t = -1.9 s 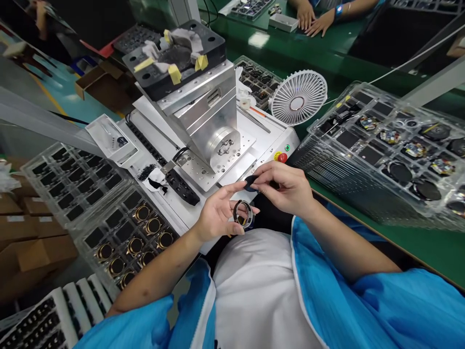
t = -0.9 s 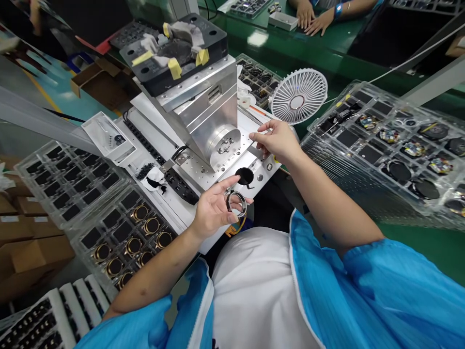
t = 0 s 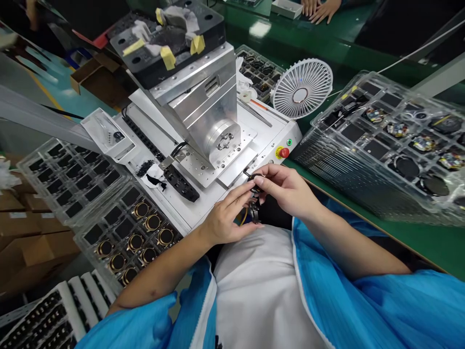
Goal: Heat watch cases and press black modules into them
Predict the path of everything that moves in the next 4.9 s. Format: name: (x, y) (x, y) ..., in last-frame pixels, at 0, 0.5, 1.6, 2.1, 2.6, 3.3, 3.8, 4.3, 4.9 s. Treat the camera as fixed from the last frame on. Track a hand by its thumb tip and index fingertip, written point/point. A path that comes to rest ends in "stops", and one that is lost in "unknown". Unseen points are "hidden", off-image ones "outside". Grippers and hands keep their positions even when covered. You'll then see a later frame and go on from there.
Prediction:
dark metal watch case: (252, 210) (252, 209) (249, 205) (249, 210) (241, 198) (241, 200) (242, 203) stops
round black display module: (254, 182) (260, 176) (261, 175) (260, 177) (264, 180) (260, 197) (246, 202) stops
left hand: (260, 231)/(257, 192) (260, 232)/(255, 194) (256, 226)/(245, 184) (255, 236)/(248, 187) (248, 220)/(241, 185) (250, 226)/(238, 186) (250, 227)/(239, 190) stops
right hand: (253, 179)/(255, 183) (255, 178)/(257, 172) (256, 179)/(259, 167) (258, 180)/(253, 165) (266, 182)/(268, 177) (258, 202)/(265, 199) (240, 215)/(260, 196) (243, 209)/(255, 189) (241, 208)/(254, 188)

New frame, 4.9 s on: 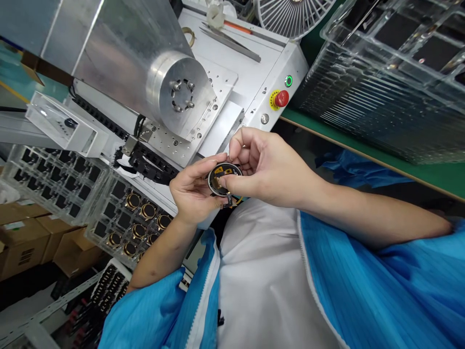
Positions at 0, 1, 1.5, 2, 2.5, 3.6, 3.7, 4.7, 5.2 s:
left hand: (235, 205)/(213, 167) (233, 203)/(214, 164) (239, 205)/(214, 164) (236, 205)/(210, 166) (239, 202)/(213, 167) (229, 208)/(200, 166) (229, 207)/(199, 165) (248, 191)/(214, 156) (252, 193)/(217, 164)
right hand: (220, 189)/(232, 160) (218, 187)/(230, 158) (206, 190)/(236, 161) (205, 198)/(235, 176) (203, 191)/(238, 175) (194, 189)/(232, 176) (193, 189)/(232, 176) (225, 165)/(233, 178) (227, 167)/(250, 184)

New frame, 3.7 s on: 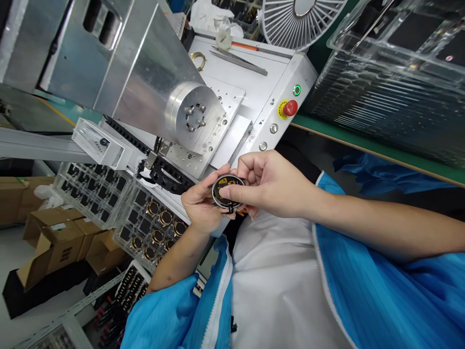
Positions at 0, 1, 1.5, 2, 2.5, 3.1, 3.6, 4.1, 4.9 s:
dark metal watch case: (227, 192) (236, 186) (237, 195) (233, 196) (234, 193) (235, 192) (241, 189) stops
round black display module: (227, 191) (236, 186) (237, 195) (233, 196) (234, 193) (236, 191) (241, 188) stops
left hand: (240, 218)/(212, 179) (259, 200)/(225, 170) (263, 204)/(228, 178) (265, 215)/(226, 181) (265, 216)/(228, 180) (257, 211)/(226, 176) (264, 204)/(238, 177) (266, 203)/(242, 177) (261, 199)/(244, 181)
right hand: (207, 202)/(242, 188) (235, 178)/(243, 188) (237, 180)/(261, 195) (232, 179)/(255, 196) (233, 177)/(255, 195) (234, 174)/(252, 193) (246, 183)/(246, 191) (248, 182)/(251, 196) (245, 182)/(257, 200)

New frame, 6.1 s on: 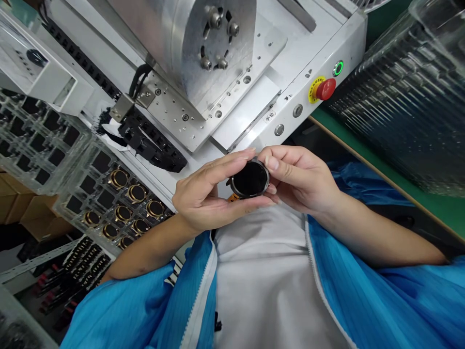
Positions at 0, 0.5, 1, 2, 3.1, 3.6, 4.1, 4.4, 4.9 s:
dark metal watch case: (250, 179) (250, 179) (246, 176) (249, 172) (248, 160) (244, 153) (241, 156) stops
round black display module: (251, 179) (250, 179) (246, 176) (249, 172) (247, 161) (245, 159) (243, 161) stops
left hand: (267, 213)/(247, 161) (269, 216)/(250, 161) (268, 219)/(246, 159) (272, 217)/(243, 151) (232, 153)/(243, 168) (232, 163)/(241, 151) (232, 168)/(244, 156) (228, 165)/(241, 156) (232, 164)/(242, 159)
right hand: (263, 158)/(268, 179) (259, 155)/(268, 181) (255, 153)/(264, 177) (265, 155)/(268, 175) (253, 148)/(258, 159) (257, 147)/(243, 147) (254, 147)/(243, 151) (252, 142)/(239, 151) (250, 148)/(245, 160)

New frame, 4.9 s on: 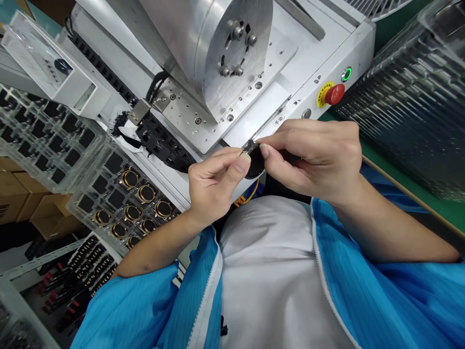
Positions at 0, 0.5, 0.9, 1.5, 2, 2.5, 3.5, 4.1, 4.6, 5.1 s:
dark metal watch case: (253, 159) (253, 160) (252, 161) (252, 161) (253, 161) (254, 160) (250, 147) (253, 146) stops
round black display module: (254, 163) (253, 162) (253, 163) (253, 162) (253, 162) (255, 163) (251, 152) hidden hidden hidden
left hand: (245, 165)/(254, 160) (239, 164)/(250, 164) (238, 162)/(248, 171) (239, 161)/(246, 175) (235, 160)/(245, 176) (241, 165)/(247, 177) (232, 158)/(242, 142) (240, 168)/(246, 149) (241, 167)/(250, 151) (245, 171)/(254, 151)
right hand: (263, 149)/(257, 162) (262, 142)/(255, 158) (263, 148)/(254, 161) (262, 143)/(255, 159) (263, 143)/(257, 162) (265, 149)/(256, 162) (265, 143)/(254, 141) (252, 163)/(267, 171) (248, 161)/(270, 173) (249, 166)/(273, 176)

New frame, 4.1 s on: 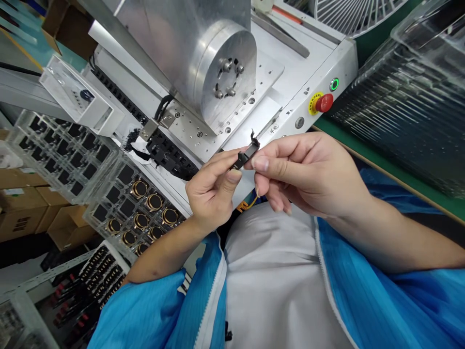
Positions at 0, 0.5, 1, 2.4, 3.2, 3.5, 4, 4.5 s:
dark metal watch case: (246, 155) (247, 155) (249, 156) (244, 155) (249, 164) stops
round black display module: hidden hidden hidden (244, 157) (249, 165) stops
left hand: (237, 175)/(242, 158) (238, 174)/(245, 159) (242, 178)/(248, 160) (230, 153)/(238, 158) (235, 162)/(242, 169) (235, 164)/(242, 176) (230, 163)/(236, 181) (229, 165)/(240, 181)
right hand: (242, 171)/(259, 176) (239, 169)/(262, 178) (241, 173)/(264, 181) (272, 209)/(288, 213) (259, 160)/(264, 171) (260, 158)/(267, 173) (261, 159)/(276, 176) (261, 160)/(278, 180)

